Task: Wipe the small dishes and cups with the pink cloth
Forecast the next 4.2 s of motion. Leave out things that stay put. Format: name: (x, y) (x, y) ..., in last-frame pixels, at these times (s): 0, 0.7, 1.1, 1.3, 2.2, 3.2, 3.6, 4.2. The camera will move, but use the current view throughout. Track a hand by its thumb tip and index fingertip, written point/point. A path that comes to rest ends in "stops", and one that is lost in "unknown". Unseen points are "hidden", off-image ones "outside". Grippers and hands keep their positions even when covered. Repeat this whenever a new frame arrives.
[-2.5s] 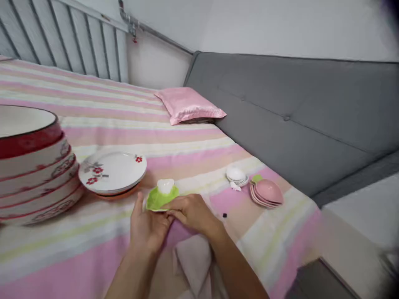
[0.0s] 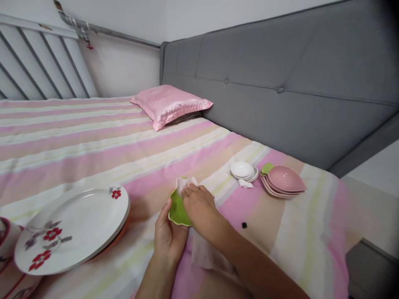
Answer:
green and white cabbage-shaped dish: (179, 205) (180, 207) (174, 207) (171, 207) (178, 205) (181, 208) (178, 203) (174, 212)
left hand: (174, 201)/(174, 188) (173, 200)/(173, 188) (171, 200)/(174, 188) (167, 201)/(172, 189) (170, 198)/(174, 188) (170, 198)/(175, 187) (169, 199)/(174, 189) (164, 201)/(170, 197)
right hand: (184, 200)/(180, 199) (188, 187)/(180, 174) (180, 209)/(174, 188) (176, 216)/(168, 196) (191, 209)/(185, 214) (187, 195)/(180, 191) (182, 217)/(174, 216) (174, 201)/(167, 204)

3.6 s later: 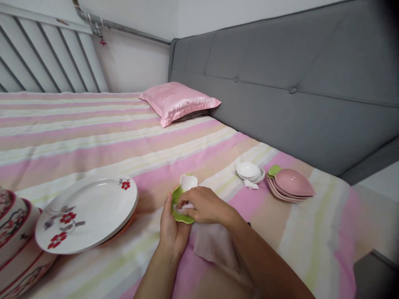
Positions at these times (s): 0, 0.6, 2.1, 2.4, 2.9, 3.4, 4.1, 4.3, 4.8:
green and white cabbage-shaped dish: (183, 198) (180, 206) (187, 201) (186, 200) (189, 200) (189, 203) (185, 198) (185, 199) (176, 200)
pale pink cloth: (212, 241) (209, 244) (213, 238) (213, 239) (213, 232) (213, 237) (212, 226) (211, 234) (206, 240)
left hand: (175, 193)/(180, 184) (170, 194)/(176, 191) (176, 191)/(179, 183) (175, 192)/(179, 183) (175, 192)/(178, 182) (179, 192)/(183, 182) (170, 191)/(175, 182) stops
right hand: (187, 211)/(180, 210) (180, 195)/(173, 197) (197, 202)/(191, 199) (197, 214)/(196, 213) (201, 179)/(193, 168) (195, 196)/(189, 192) (203, 173)/(200, 161) (194, 180)/(195, 160) (176, 208)/(180, 175)

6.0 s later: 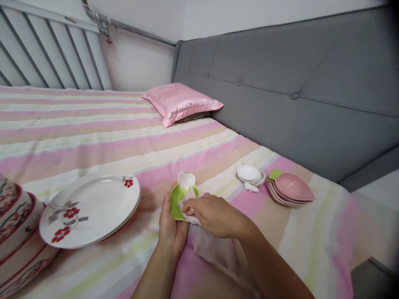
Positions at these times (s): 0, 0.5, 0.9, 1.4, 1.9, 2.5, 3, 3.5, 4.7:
green and white cabbage-shaped dish: (183, 196) (183, 198) (181, 195) (177, 197) (177, 195) (187, 198) (188, 210) (173, 182) (174, 193)
pale pink cloth: (213, 246) (213, 226) (213, 226) (210, 231) (210, 237) (212, 237) (219, 225) (212, 222) (214, 238)
left hand: (170, 191)/(176, 180) (166, 192)/(174, 181) (161, 192)/(169, 180) (160, 191)/(167, 179) (170, 190)/(166, 178) (185, 204)/(179, 178) (179, 197)/(183, 184) (178, 183)/(168, 170) (167, 187)/(173, 180)
right hand: (195, 212)/(184, 216) (214, 182)/(200, 171) (214, 169)/(217, 150) (195, 178)/(200, 185) (187, 190)/(190, 191) (195, 178)/(197, 180) (203, 184)/(201, 181) (189, 181)/(187, 178) (188, 181)/(189, 191)

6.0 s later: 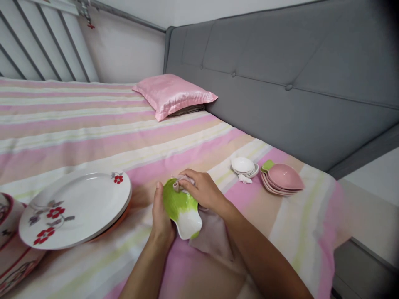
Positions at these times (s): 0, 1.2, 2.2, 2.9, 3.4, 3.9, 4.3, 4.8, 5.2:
green and white cabbage-shaped dish: (181, 208) (175, 199) (172, 193) (179, 203) (172, 211) (171, 211) (172, 207) (175, 195) (177, 200)
pale pink cloth: (212, 233) (210, 232) (203, 239) (206, 216) (196, 235) (187, 186) (185, 189) (182, 201) (188, 217)
left hand: (163, 181)/(178, 179) (151, 185)/(169, 180) (154, 182)/(176, 183) (158, 183)/(176, 180) (155, 182)/(169, 174) (156, 183)/(172, 181) (158, 182)/(175, 183) stops
right hand: (181, 181)/(178, 180) (192, 191)/(199, 200) (175, 207)/(169, 212) (200, 172)/(191, 169) (169, 204)/(160, 181) (173, 207)/(163, 187) (181, 209)/(164, 192) (191, 221)/(177, 214) (193, 225)/(193, 230)

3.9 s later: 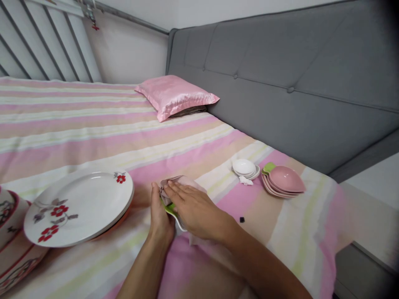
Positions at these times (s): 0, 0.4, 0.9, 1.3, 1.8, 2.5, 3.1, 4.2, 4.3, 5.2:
green and white cabbage-shaped dish: (172, 211) (174, 208) (176, 196) (179, 201) (180, 204) (179, 208) (178, 199) (176, 213) (177, 213) (176, 197)
pale pink cloth: (189, 187) (187, 189) (184, 201) (189, 217) (205, 205) (172, 186) (185, 205) (165, 188) (166, 188) (181, 219)
left hand: (158, 183)/(174, 181) (160, 182)/(177, 184) (163, 182)/(180, 184) (162, 183)/(179, 183) (161, 183)/(178, 182) (158, 182)/(174, 177) (163, 183)/(180, 184) (150, 185)/(169, 180) (151, 186)/(169, 182) (162, 183)/(182, 187)
right hand: (175, 207)/(165, 187) (183, 210)/(166, 192) (192, 222)/(179, 214) (195, 225)/(194, 230) (210, 184)/(203, 186) (184, 191)/(171, 188) (197, 208)/(192, 215) (171, 200)/(167, 200) (173, 202)/(169, 203) (188, 228)/(182, 221)

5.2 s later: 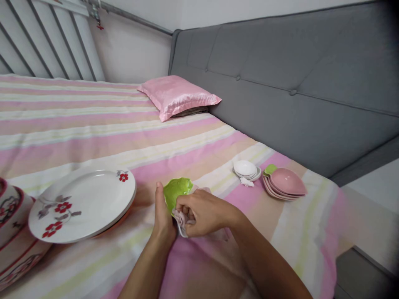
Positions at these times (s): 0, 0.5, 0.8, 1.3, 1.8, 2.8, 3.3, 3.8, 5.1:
green and white cabbage-shaped dish: (178, 197) (182, 204) (180, 211) (179, 214) (178, 197) (182, 204) (179, 208) (178, 198) (179, 212)
pale pink cloth: (183, 218) (207, 212) (172, 183) (172, 196) (178, 210) (210, 213) (177, 192) (185, 215) (177, 204)
left hand: (164, 183)/(183, 187) (163, 182)/(180, 182) (164, 181)/(175, 180) (165, 182)/(180, 185) (165, 182)/(183, 186) (165, 182)/(180, 182) (164, 181)/(180, 181) (164, 182)/(182, 186) (167, 182)/(185, 182)
right hand: (189, 227)/(184, 220) (195, 180)/(194, 171) (179, 189)/(170, 182) (180, 203)/(171, 196) (186, 219)/(182, 215) (199, 178)/(194, 167) (187, 197)/(174, 191) (191, 221)/(182, 216) (186, 211)/(179, 208)

